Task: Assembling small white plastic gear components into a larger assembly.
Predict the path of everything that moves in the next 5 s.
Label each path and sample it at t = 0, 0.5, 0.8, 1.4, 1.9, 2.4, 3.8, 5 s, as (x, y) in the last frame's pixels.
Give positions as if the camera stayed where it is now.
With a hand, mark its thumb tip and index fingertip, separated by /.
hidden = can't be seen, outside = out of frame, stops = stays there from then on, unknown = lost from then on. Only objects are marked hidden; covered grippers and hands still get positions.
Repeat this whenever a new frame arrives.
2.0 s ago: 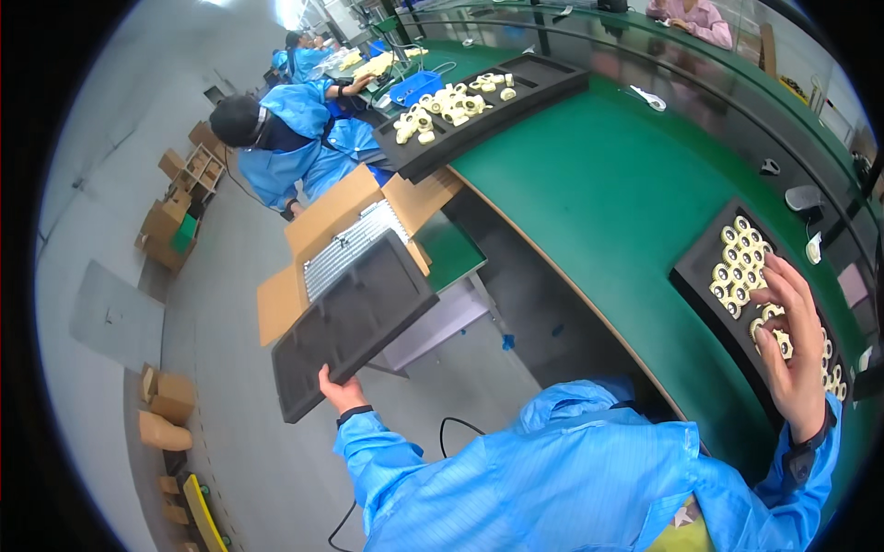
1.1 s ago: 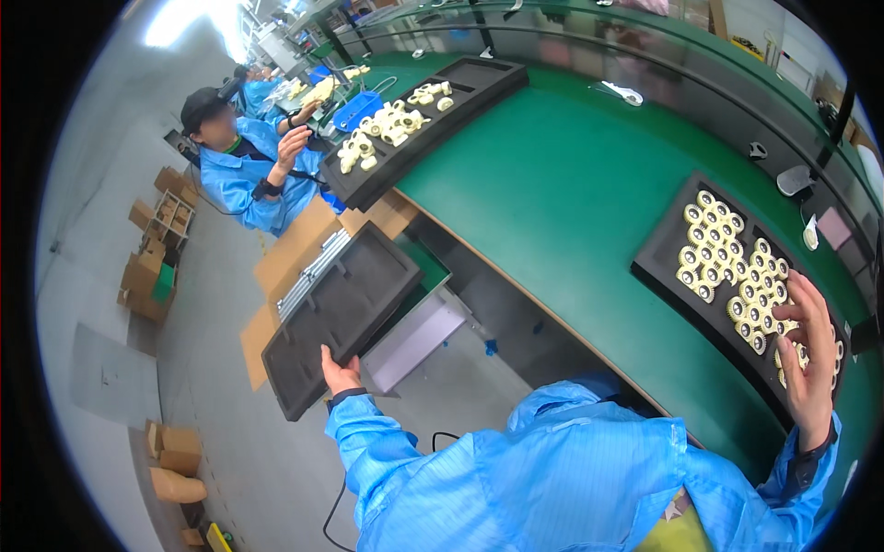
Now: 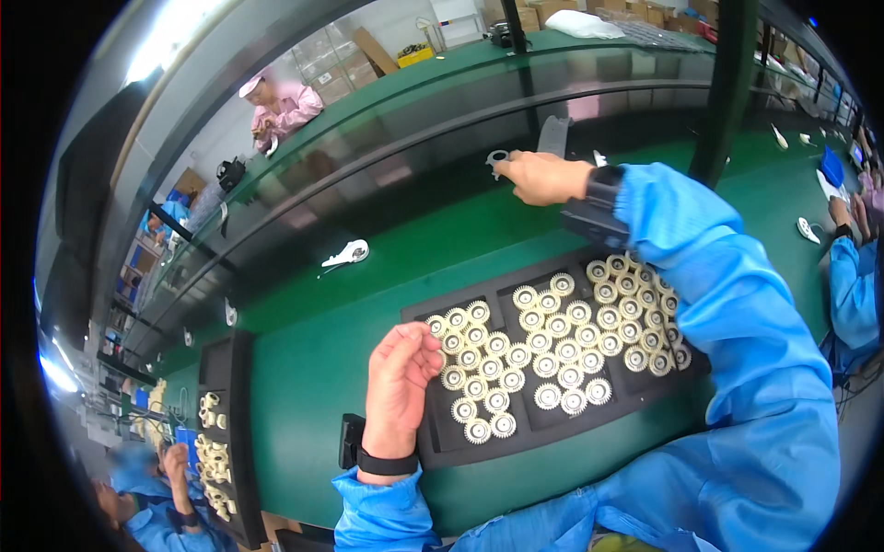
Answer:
white plastic ring cover: (497, 163) (504, 157) (468, 188) (450, 211) (414, 220) (349, 238) (429, 233) (429, 233)
white plastic housing with wire: (348, 254) (348, 254) (348, 254) (348, 254) (348, 254) (348, 254) (490, 384) (526, 364)
left hand: (415, 331)/(424, 331) (400, 334)/(411, 332) (405, 336)/(413, 335) (408, 344)/(416, 340) (416, 327)/(424, 329) (416, 331)/(426, 329) (434, 396)/(473, 334) (492, 335)/(541, 321)
right hand: (520, 190)/(502, 172) (510, 156)/(509, 152) (475, 164)/(473, 168) (459, 185)/(455, 191) (426, 187)/(426, 189) (368, 212)/(367, 217) (538, 463)/(508, 472) (613, 288)/(593, 275)

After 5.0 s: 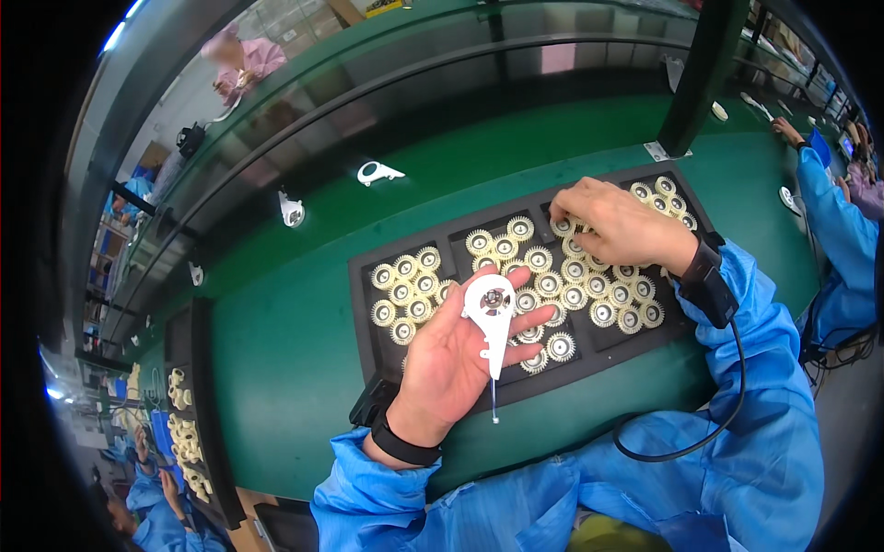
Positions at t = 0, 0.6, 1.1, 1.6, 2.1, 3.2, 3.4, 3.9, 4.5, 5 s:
white plastic housing with wire: (492, 313) (495, 321) (481, 346) (457, 384) (416, 433) (462, 189) (470, 151) stops
white plastic housing with wire: (290, 210) (290, 210) (290, 210) (290, 210) (290, 210) (290, 210) (290, 210) (305, 376) (350, 402) (342, 410)
cream plastic gear: (564, 225) (571, 240) (509, 303) (471, 343) (423, 402) (433, 196) (436, 158) stops
left hand: (453, 281)/(509, 267) (468, 292)/(504, 267) (460, 320)/(492, 286) (447, 346)/(471, 316) (422, 392)/(442, 355) (350, 375)/(380, 360) (339, 376)/(367, 361) (308, 338)/(376, 341) (334, 371)/(380, 345) (332, 371)/(384, 360)
right hand: (588, 236)/(566, 220) (583, 251)/(560, 227) (533, 324)/(499, 277) (500, 359)/(479, 320) (467, 408)/(441, 377) (448, 115)/(463, 89) (364, 175)/(385, 140) (358, 365)/(288, 340) (430, 292)/(413, 279) (429, 285)/(417, 272)

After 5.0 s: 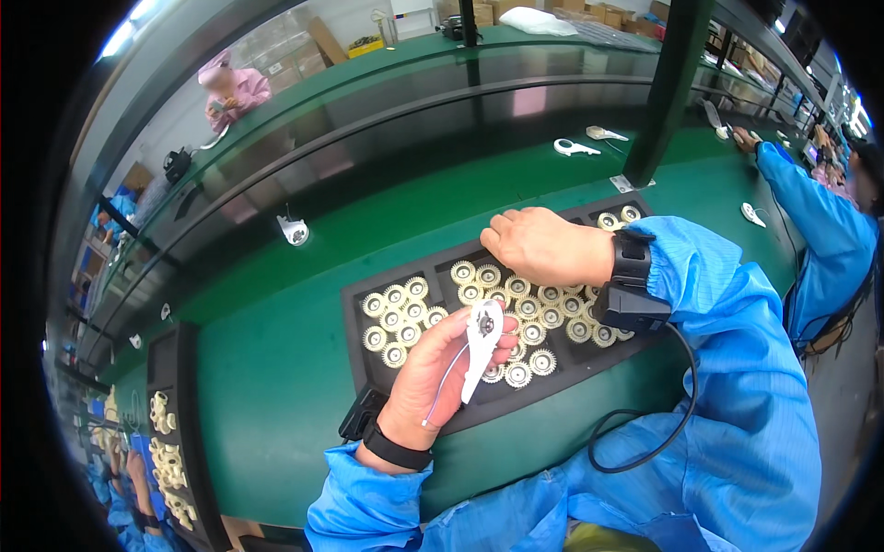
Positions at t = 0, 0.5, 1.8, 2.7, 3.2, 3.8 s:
white plastic housing with wire: (482, 338) (475, 339) (475, 342) (427, 323) (510, 214) (577, 128)
white plastic housing with wire: (293, 230) (293, 230) (293, 230) (293, 230) (293, 230) (328, 305)
cream plastic gear: hidden (500, 267) (486, 316) (413, 326) (495, 219) (570, 125)
left hand: (460, 312)/(497, 307) (441, 316)/(480, 298) (436, 334)/(451, 311) (396, 346)/(401, 306) (393, 356)/(418, 340) (356, 335)/(412, 330)
right hand: (514, 256)/(506, 246) (506, 284)/(491, 264) (488, 348)/(466, 305) (444, 332)/(415, 289) (445, 169)/(445, 138) (389, 310)/(343, 272)

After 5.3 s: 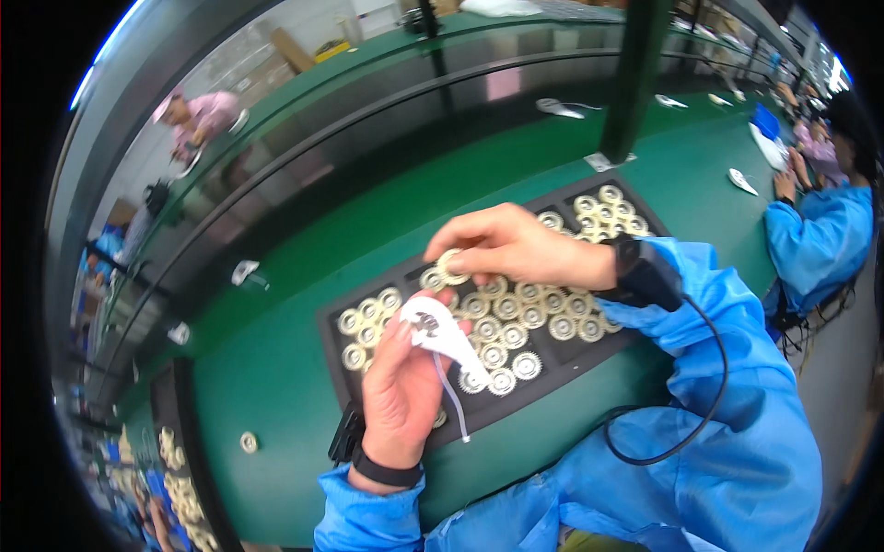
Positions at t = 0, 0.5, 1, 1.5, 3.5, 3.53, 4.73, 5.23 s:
white plastic housing with wire: (438, 333) (455, 327) (423, 349) (471, 329) hidden hidden (564, 115) (564, 115)
white plastic housing with wire: (245, 270) (245, 270) (245, 270) (245, 270) (245, 270) (245, 270) (395, 333) (399, 338)
cream plastic gear: (453, 266) (462, 283) (456, 303) (464, 303) hidden hidden (482, 140) (482, 140)
cream plastic gear: (432, 280) (432, 280) (432, 280) (432, 280) (432, 280) (432, 280) (410, 292) (433, 310)
left hand: (404, 327)/(428, 292) (415, 321)/(436, 289) (389, 334)/(418, 306) (425, 328)/(441, 299) (420, 331)/(435, 312) (428, 325)/(443, 308) (321, 332)/(368, 317) (321, 330)/(385, 303)
right hand: (451, 267)/(434, 257) (470, 294)/(434, 272) (470, 321)/(441, 291) (485, 322)/(449, 290) (410, 167)/(406, 148) (398, 165)/(395, 143) (428, 294)/(399, 296) (434, 338)/(406, 311)

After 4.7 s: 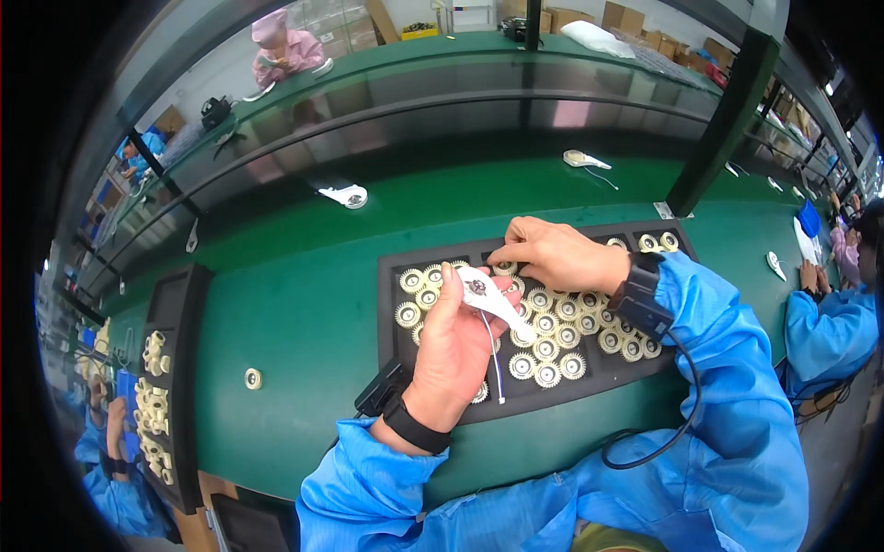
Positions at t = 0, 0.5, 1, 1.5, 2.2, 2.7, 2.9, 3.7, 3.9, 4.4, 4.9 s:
white plastic housing with wire: (488, 297) (506, 295) (527, 299) (531, 313) (539, 322) (487, 253) (508, 162) (560, 160) stops
white plastic housing with wire: (345, 196) (345, 196) (345, 196) (345, 196) (345, 196) (345, 196) (345, 196) (437, 320) (433, 332) (391, 339) (397, 342)
cream plastic gear: (504, 266) (537, 284) (549, 274) (532, 293) (524, 306) (495, 251) (506, 162) (555, 156) stops
left hand: (441, 268)/(485, 270) (453, 264)/(512, 261) (489, 278)/(517, 270) (499, 286)/(528, 286) (518, 301)/(529, 291) (470, 278)/(480, 268) (452, 282)/(485, 290) (406, 285)/(465, 286) (406, 294)/(454, 288) (373, 305)/(409, 301) (381, 319)/(408, 297)
right hand: (527, 272)/(503, 265) (541, 306)/(521, 276) (558, 296)/(538, 253) (543, 313)/(528, 276) (537, 327)/(522, 286) (537, 259)/(496, 229) (529, 172)/(515, 147) (476, 319)/(417, 297) (512, 279)/(468, 262) (474, 321)/(469, 295) (478, 336)/(470, 320)

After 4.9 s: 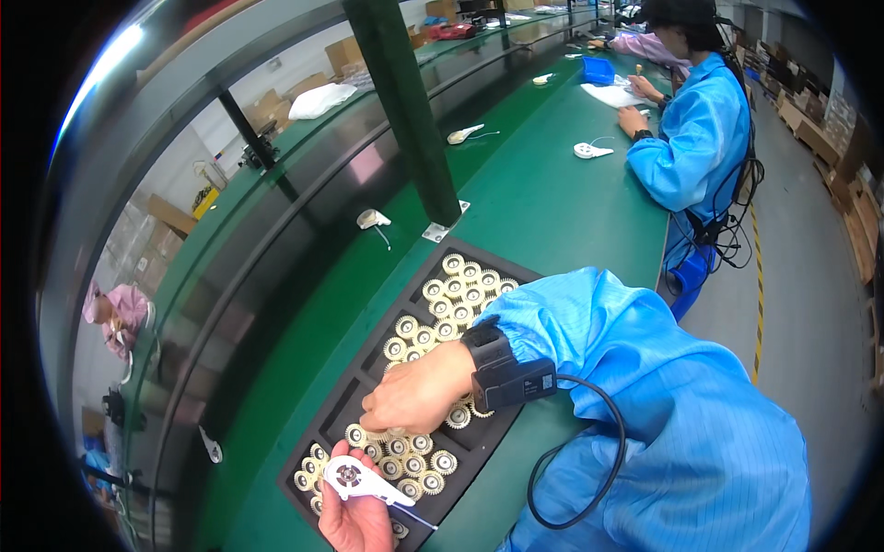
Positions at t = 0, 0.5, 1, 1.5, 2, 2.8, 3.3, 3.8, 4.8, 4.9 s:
white plastic housing with wire: (359, 480) (307, 515) (310, 526) (331, 533) (359, 514) (328, 515) (287, 322) (340, 242) stops
white plastic housing with wire: (211, 446) (211, 446) (211, 446) (211, 446) (211, 446) (211, 446) (211, 446) (257, 337) (345, 493) (345, 492)
cream plastic gear: hidden (281, 473) (312, 500) (325, 512) (320, 513) (308, 516) (282, 328) (336, 248) stops
left hand: (327, 479)/(335, 444) (329, 483)/(346, 445) (329, 479)/(351, 453) (348, 481)/(362, 458) (376, 488)/(375, 460) (316, 516)/(304, 475) (368, 499)/(369, 477) (365, 505)/(367, 483) (344, 503)/(338, 478) (344, 503)/(338, 478)
right hand: (407, 429)/(392, 422) (340, 409)/(323, 411) (376, 472)/(343, 452) (390, 481)/(358, 463) (411, 485)/(396, 476) (375, 522)/(348, 509) (316, 293)/(319, 292) (277, 364)/(271, 357) (370, 502)/(317, 457) (372, 502)/(316, 457)

